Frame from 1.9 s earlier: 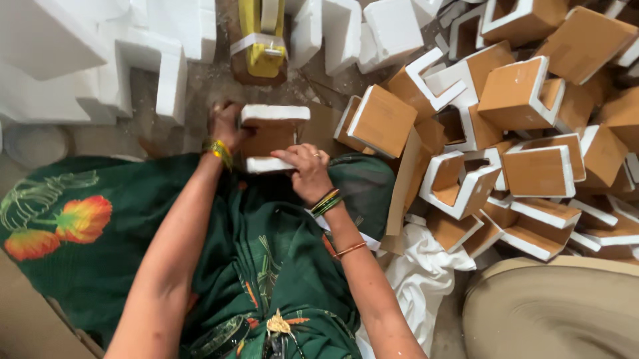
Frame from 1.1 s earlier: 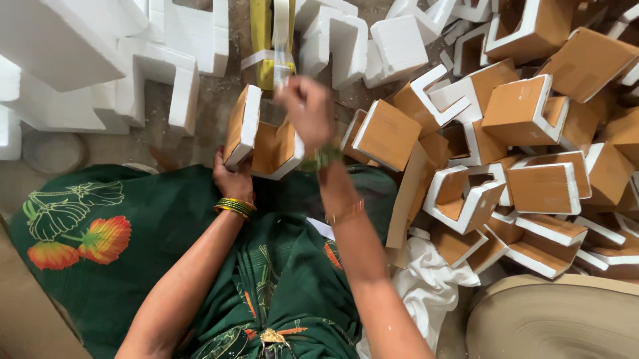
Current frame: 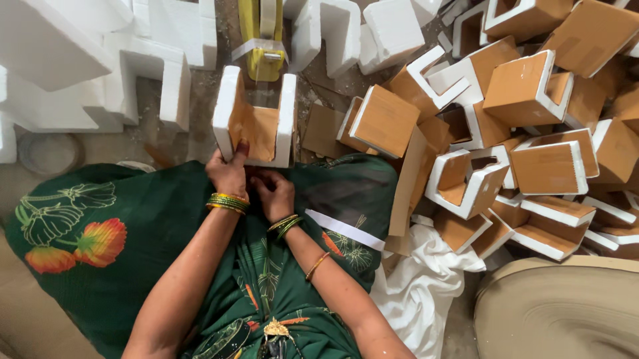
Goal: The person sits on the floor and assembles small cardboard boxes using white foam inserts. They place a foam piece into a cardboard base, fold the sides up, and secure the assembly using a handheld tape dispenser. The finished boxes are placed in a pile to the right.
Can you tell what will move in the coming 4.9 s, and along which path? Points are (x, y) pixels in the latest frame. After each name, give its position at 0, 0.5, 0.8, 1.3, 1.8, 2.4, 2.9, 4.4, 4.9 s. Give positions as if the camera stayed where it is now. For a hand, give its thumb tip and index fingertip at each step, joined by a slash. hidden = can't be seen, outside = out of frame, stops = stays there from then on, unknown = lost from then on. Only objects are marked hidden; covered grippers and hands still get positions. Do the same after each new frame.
cardboard-covered U-shaped foam piece: (256, 122) (265, 129) (271, 132) (275, 167) (272, 180) (310, 225) (296, 215) hidden hidden
white U-shaped foam insert: (152, 78) (152, 78) (152, 78) (152, 78) (152, 78) (152, 78) (152, 78) (152, 78) (198, 97)
short brown cardboard liner: hidden hidden hidden hidden hidden hidden hidden (336, 155) (368, 132)
left hand: (243, 142)/(241, 141) (247, 148)/(239, 142) (245, 153)/(225, 134) (251, 180)/(220, 154) (245, 167)/(230, 145) (292, 225)/(309, 222) (267, 207)/(282, 194) (228, 138)/(196, 119) (223, 158)/(222, 128)
right hand: (255, 179)/(258, 174) (305, 117)/(289, 115) (319, 92)/(298, 93) (270, 63)/(258, 72) (254, 100)/(249, 102) (311, 206)/(285, 175) (297, 152)/(289, 149) (369, 158)/(370, 146) (374, 161)/(387, 153)

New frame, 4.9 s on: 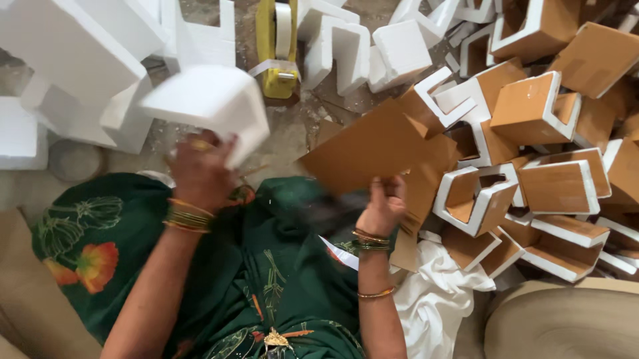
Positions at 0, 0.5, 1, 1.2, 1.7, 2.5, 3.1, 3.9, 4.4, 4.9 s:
white U-shaped foam insert: (210, 112) (263, 147) (237, 131) (245, 134) (259, 139) (261, 157) (261, 150) stops
short brown cardboard liner: (371, 148) (381, 136) (269, 156) (262, 155) (261, 162) (261, 158) (261, 151) (260, 150) (260, 146) (260, 144)
left hand: (230, 170)/(231, 141) (273, 180)/(284, 149) (247, 149)/(247, 150) (241, 148)/(237, 151) (241, 151)/(233, 153) (250, 161)/(237, 141) (249, 159)/(222, 128) (244, 156)/(229, 125) (242, 134)/(236, 98) (244, 128)/(258, 108)
right hand: (377, 176)/(390, 169) (393, 173)/(401, 162) (297, 152)/(297, 142) (284, 147)/(287, 147) (270, 151)/(281, 152) (273, 165)/(286, 140) (277, 161)/(285, 158) (258, 192)/(263, 159) (266, 182)/(261, 161) (250, 180)/(245, 150)

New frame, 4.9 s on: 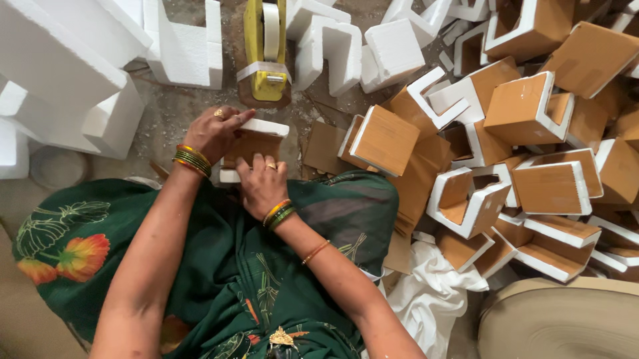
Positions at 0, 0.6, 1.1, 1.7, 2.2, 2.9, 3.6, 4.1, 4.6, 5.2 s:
white U-shaped foam insert: (255, 150) (259, 152) (271, 151) (274, 151) (279, 154) (277, 157) (373, 168) (414, 174) (326, 170) (296, 161)
short brown cardboard liner: (255, 148) (262, 151) (272, 152) (274, 151) (279, 153) (276, 156) (391, 152) (442, 163) (344, 157) (309, 145)
long brown cardboard strip: hidden hidden hidden hidden hidden hidden (258, 195) (268, 195) (255, 147) (249, 183)
long tan cardboard strip: hidden hidden hidden hidden hidden hidden (258, 202) (268, 205) (242, 231) (242, 231)
left hand: (238, 132)/(252, 111) (248, 135)/(265, 112) (110, 136)/(110, 133) (128, 306)/(107, 300) (158, 308)/(124, 297) (140, 309)/(73, 273) (268, 231)/(235, 172) (254, 206)/(240, 188) (193, 175)/(194, 174) (225, 178)/(202, 166)
right hand: (244, 184)/(239, 155) (247, 181)/(238, 160) (276, 182)/(264, 163) (274, 181)/(265, 162) (276, 184)/(268, 163) (282, 186)/(276, 167) (362, 189)/(388, 177) (397, 207)/(423, 199) (319, 197)/(341, 184) (281, 182)/(296, 154)

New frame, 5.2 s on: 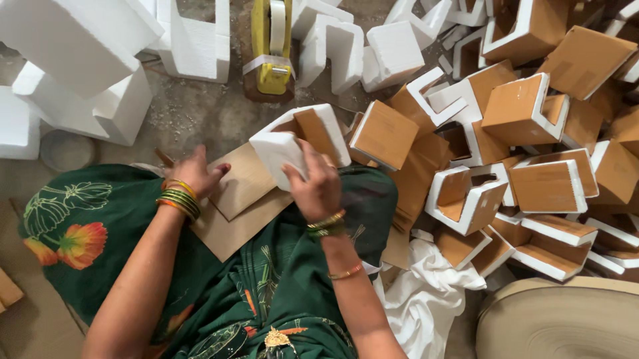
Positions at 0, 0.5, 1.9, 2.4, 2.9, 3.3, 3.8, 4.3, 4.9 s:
white U-shaped foam insert: (299, 145) (266, 136) (265, 151) (258, 141) (265, 141) (266, 141) (268, 138) (269, 142) (271, 144)
short brown cardboard liner: (312, 132) (269, 132) (263, 148) (256, 141) (264, 140) (265, 140) (266, 138) (269, 140) (258, 141)
long brown cardboard strip: (250, 175) (271, 147) (262, 170) (255, 169) (261, 176) (259, 176) (259, 176) (261, 179) (262, 183)
left hand: (226, 168)/(203, 157) (218, 147)/(221, 143) (256, 122)/(260, 116) (245, 101)/(249, 110) (247, 103)/(255, 108) (246, 103)/(254, 104) (236, 124)/(253, 100) (240, 126)/(257, 103) (249, 123)/(255, 105)
right hand: (284, 168)/(299, 139) (237, 154)/(249, 133) (274, 185)/(251, 161) (275, 131)/(292, 112) (278, 119)/(281, 108) (279, 126)/(280, 107) (285, 126)/(291, 100) (287, 63)/(288, 71) (264, 134)/(265, 135)

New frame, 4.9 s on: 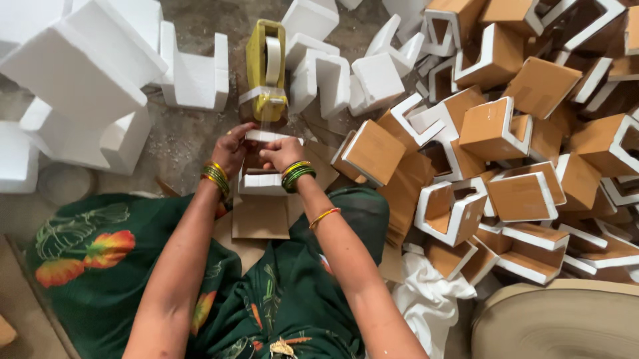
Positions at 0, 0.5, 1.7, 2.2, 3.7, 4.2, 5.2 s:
white U-shaped foam insert: (270, 163) (270, 161) (274, 168) (271, 162) (263, 167) (256, 156) (261, 173)
short brown cardboard liner: (258, 160) (260, 158) (274, 167) (271, 161) (267, 166) (257, 154) (259, 174)
long brown cardboard strip: (262, 199) (262, 198) (264, 199) (262, 195) (258, 200) (273, 189) (259, 186)
left hand: (248, 144)/(254, 126) (257, 142)/(251, 122) (264, 155)/(262, 136) (261, 149)/(257, 131) (266, 153)/(259, 131) (240, 140)/(237, 123) (248, 158)/(249, 139)
right hand: (263, 154)/(264, 154) (264, 155)/(272, 152) (287, 88)/(288, 98) (286, 153)/(286, 145) (267, 135)/(269, 137) (306, 165)/(303, 160) (278, 165)/(275, 131)

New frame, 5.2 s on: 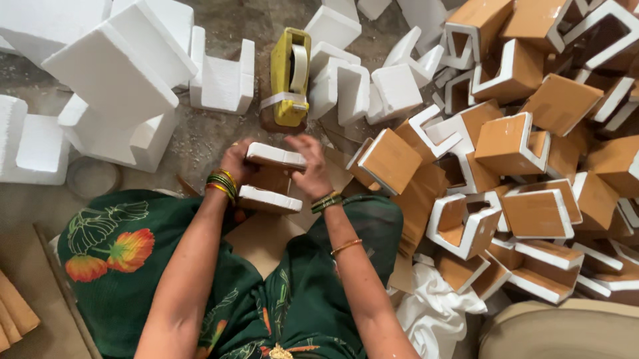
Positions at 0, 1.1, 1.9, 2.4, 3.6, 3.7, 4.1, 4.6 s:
white U-shaped foam insert: (273, 177) (272, 172) (287, 164) (285, 164) (285, 165) (287, 163) (286, 166) (271, 163)
short brown cardboard liner: (271, 178) (272, 172) (286, 164) (284, 163) (282, 164) (285, 162) (284, 166) (271, 163)
long brown cardboard strip: (270, 189) (272, 180) (285, 191) (283, 194) (281, 195) (282, 195) (281, 197) (267, 195)
left hand: (261, 163)/(262, 145) (262, 143)/(264, 142) (265, 151)/(269, 134) (268, 150)/(271, 133) (270, 151)/(270, 130) (274, 150)/(271, 125) (272, 162)/(272, 138) (260, 158)/(254, 114)
right hand: (289, 171)/(288, 138) (288, 150)/(288, 146) (303, 143)/(300, 139) (291, 109)/(291, 110) (277, 131)/(288, 131) (278, 131)/(290, 129) (290, 130)/(291, 126) (290, 155)/(286, 135)

